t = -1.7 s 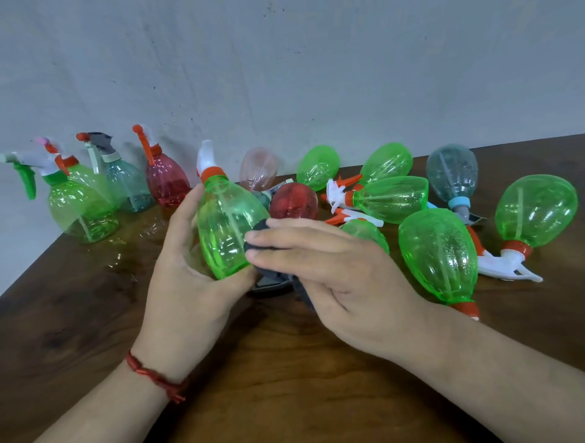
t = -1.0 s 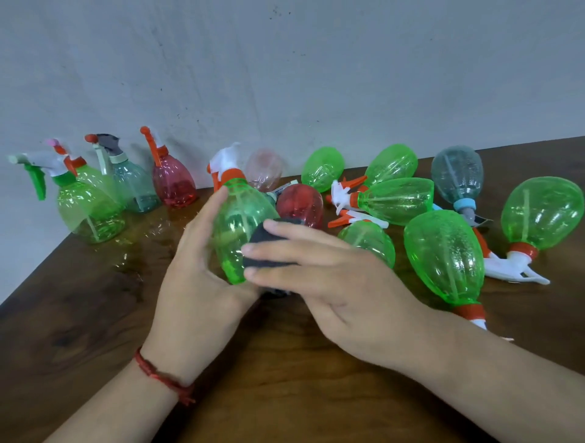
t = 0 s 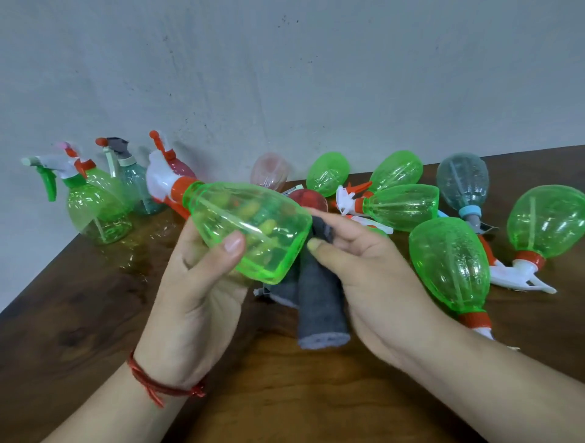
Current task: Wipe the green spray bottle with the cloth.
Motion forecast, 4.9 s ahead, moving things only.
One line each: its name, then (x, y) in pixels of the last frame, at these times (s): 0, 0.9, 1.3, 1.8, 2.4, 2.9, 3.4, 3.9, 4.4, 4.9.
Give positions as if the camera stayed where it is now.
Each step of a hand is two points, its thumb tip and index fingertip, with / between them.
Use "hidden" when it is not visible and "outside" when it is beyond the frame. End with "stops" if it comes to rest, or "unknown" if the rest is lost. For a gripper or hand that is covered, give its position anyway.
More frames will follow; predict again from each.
green spray bottle with white and orange trigger: (247, 227) (252, 231) (237, 223) (241, 227) (252, 244) (293, 275) (298, 271) (287, 270) (267, 261) (250, 243)
dark grey cloth: (316, 288) (309, 294) (307, 274) (317, 279) (349, 218) (335, 198) (326, 211) (358, 219) (360, 233) (354, 228)
left hand: (248, 238)/(245, 203) (275, 269)/(237, 216) (261, 259)/(230, 209) (261, 251)/(240, 203) (289, 266)/(204, 174) (327, 314)/(276, 196) (326, 319)/(293, 205) (318, 313)/(276, 201) (296, 293)/(252, 194) (280, 269)/(214, 175)
right hand: (308, 248)/(293, 217) (303, 252)/(279, 225) (309, 251)/(290, 222) (309, 257)/(291, 230) (349, 202)/(344, 172) (359, 201)/(329, 185) (348, 209)/(319, 190) (366, 209)/(339, 190) (363, 204)/(344, 187) (357, 202)/(342, 178)

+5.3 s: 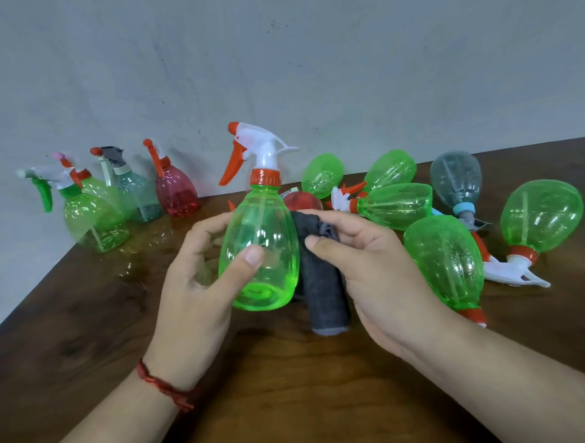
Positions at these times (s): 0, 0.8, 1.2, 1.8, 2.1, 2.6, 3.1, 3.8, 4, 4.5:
green spray bottle with white and orange trigger: (261, 245) (255, 258) (257, 272) (283, 289) (256, 270) (261, 275) (235, 261) (236, 236) (196, 233) (161, 230)
dark grey cloth: (320, 272) (313, 274) (355, 199) (322, 201) (306, 227) (327, 228) (329, 255) (270, 276) (214, 271) (168, 277)
left hand: (254, 249)/(247, 217) (240, 262)/(240, 211) (274, 260)/(253, 203) (294, 277)/(284, 223) (258, 260)/(255, 207) (268, 261)/(251, 201) (232, 252)/(218, 192) (196, 221)/(190, 211) (150, 226)/(153, 215) (113, 241)/(102, 234)
right hand: (310, 243)/(299, 218) (304, 251)/(288, 226) (361, 194)/(351, 154) (334, 221)/(300, 201) (334, 234)/(298, 221) (345, 212)/(317, 193) (343, 230)/(316, 210) (268, 247)/(234, 207) (212, 238)/(175, 206) (161, 251)/(141, 216)

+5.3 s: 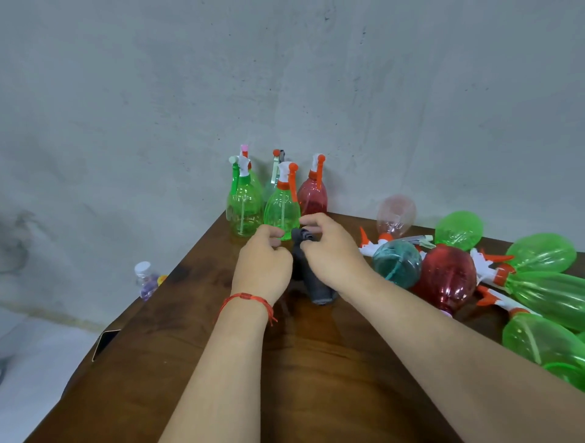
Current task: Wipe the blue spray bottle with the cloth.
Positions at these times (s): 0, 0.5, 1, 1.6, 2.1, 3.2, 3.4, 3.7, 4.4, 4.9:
dark grey cloth: (309, 272) (491, 298) (488, 355) (488, 354) (485, 352) (488, 349) (498, 354) (507, 348) (523, 339) (510, 331)
blue-teal spray bottle with grey and mint trigger: (398, 263) (398, 263) (398, 263) (400, 270) (391, 284) (418, 281) (422, 285) (424, 294) (436, 321) (413, 284)
left hand: (276, 248)/(284, 230) (383, 282)/(385, 257) (406, 304)/(415, 259) (412, 300)/(399, 273) (404, 305)/(395, 263) (446, 327)/(424, 251) (459, 337)/(437, 249) (474, 345)/(435, 256) (479, 373)/(450, 266) (471, 331)/(428, 242)
right hand: (309, 242)/(298, 218) (501, 266)/(484, 260) (491, 318)/(478, 309) (489, 319)/(477, 310) (489, 315)/(475, 308) (496, 313)/(479, 305) (496, 309)/(483, 307) (510, 306)/(497, 303) (517, 314)/(505, 292) (549, 340)/(504, 321)

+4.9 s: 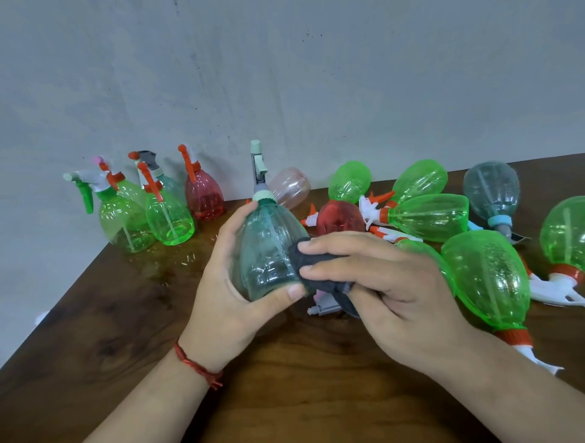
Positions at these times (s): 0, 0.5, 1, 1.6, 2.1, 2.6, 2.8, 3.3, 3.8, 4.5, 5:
dark grey cloth: (320, 272) (358, 271) (342, 275) (320, 275) (348, 262) (321, 271) (319, 271) (343, 260) (337, 264) (317, 272) (345, 257)
blue-teal spray bottle with grey and mint trigger: (271, 251) (310, 277) (298, 276) (279, 259) (307, 275) (271, 252) (276, 256) (307, 277) (308, 279) (277, 255) (313, 278)
left hand: (299, 283)/(256, 206) (331, 325)/(297, 224) (321, 319)/(296, 223) (321, 301)/(276, 210) (334, 321)/(298, 221) (316, 283)/(264, 211) (322, 283)/(271, 217) (333, 322)/(298, 218) (330, 321)/(302, 224) (319, 299)/(273, 209) (341, 324)/(308, 223)
right hand: (357, 269)/(310, 265) (355, 247)/(331, 222) (347, 263)/(312, 247) (347, 272)/(302, 253) (351, 247)/(323, 221) (344, 271)/(302, 254) (343, 274)/(301, 255) (353, 254)/(321, 226) (353, 259)/(316, 233) (343, 274)/(300, 257) (355, 251)/(327, 227)

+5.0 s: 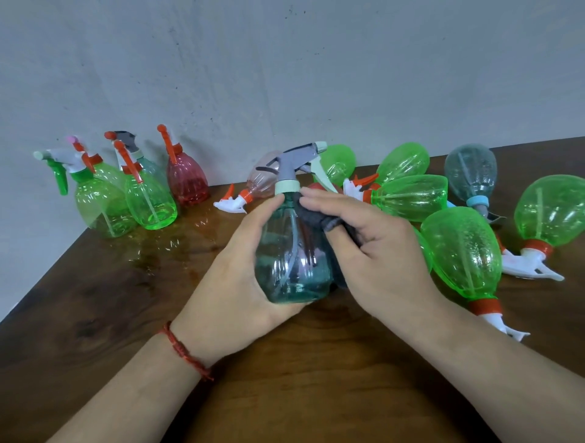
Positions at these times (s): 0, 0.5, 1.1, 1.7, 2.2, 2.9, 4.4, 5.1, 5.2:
dark grey cloth: (324, 230) (299, 243) (327, 225) (290, 250) (327, 230) (325, 235) (325, 230) (308, 241) (323, 243)
blue-teal spray bottle with grey and mint trigger: (293, 251) (259, 230) (297, 255) (251, 223) (293, 250) (288, 251) (292, 254) (265, 233) (285, 243)
left hand: (321, 297)/(288, 197) (302, 265)/(259, 193) (315, 299)/(296, 203) (294, 262)/(244, 186) (313, 290)/(290, 197) (309, 294)/(282, 199) (305, 299)/(289, 204) (303, 278)/(261, 189) (312, 288)/(278, 195)
right hand: (335, 225)/(307, 201) (327, 244)/(285, 222) (339, 224)/(309, 198) (317, 247)/(277, 232) (338, 221)/(308, 194) (337, 228)/(307, 202) (340, 227)/(310, 205) (333, 237)/(296, 216) (339, 232)/(305, 208)

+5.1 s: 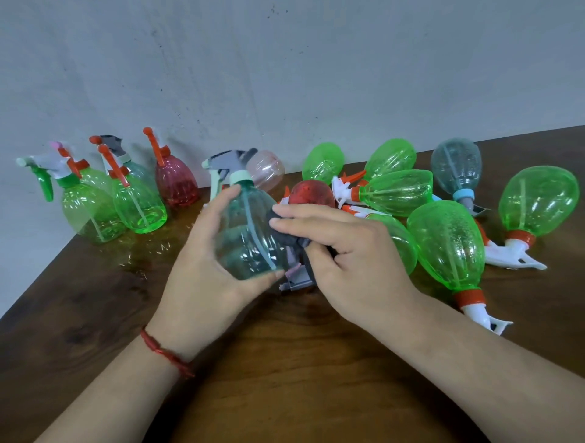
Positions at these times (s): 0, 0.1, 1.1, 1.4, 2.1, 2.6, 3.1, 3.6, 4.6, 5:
dark grey cloth: (292, 239) (307, 240) (288, 242) (281, 239) (317, 214) (303, 230) (277, 245) (316, 224) (278, 246) (316, 223)
blue-teal spray bottle with grey and mint trigger: (250, 233) (270, 242) (251, 232) (242, 228) (282, 247) (276, 246) (239, 225) (281, 246) (241, 225) (283, 244)
left hand: (289, 276)/(245, 189) (298, 286)/(261, 194) (294, 274)/(246, 190) (284, 265)/(238, 186) (312, 296)/(271, 196) (304, 289)/(266, 198) (279, 263)/(231, 189) (301, 287)/(268, 192) (283, 262)/(233, 187) (306, 287)/(266, 191)
right hand: (318, 234)/(279, 215) (323, 229)/(288, 207) (316, 238)/(276, 217) (312, 240)/(269, 219) (328, 213)/(298, 190) (323, 229)/(283, 203) (305, 243)/(262, 225) (324, 215)/(296, 192) (304, 243)/(264, 224) (322, 216)/(293, 192)

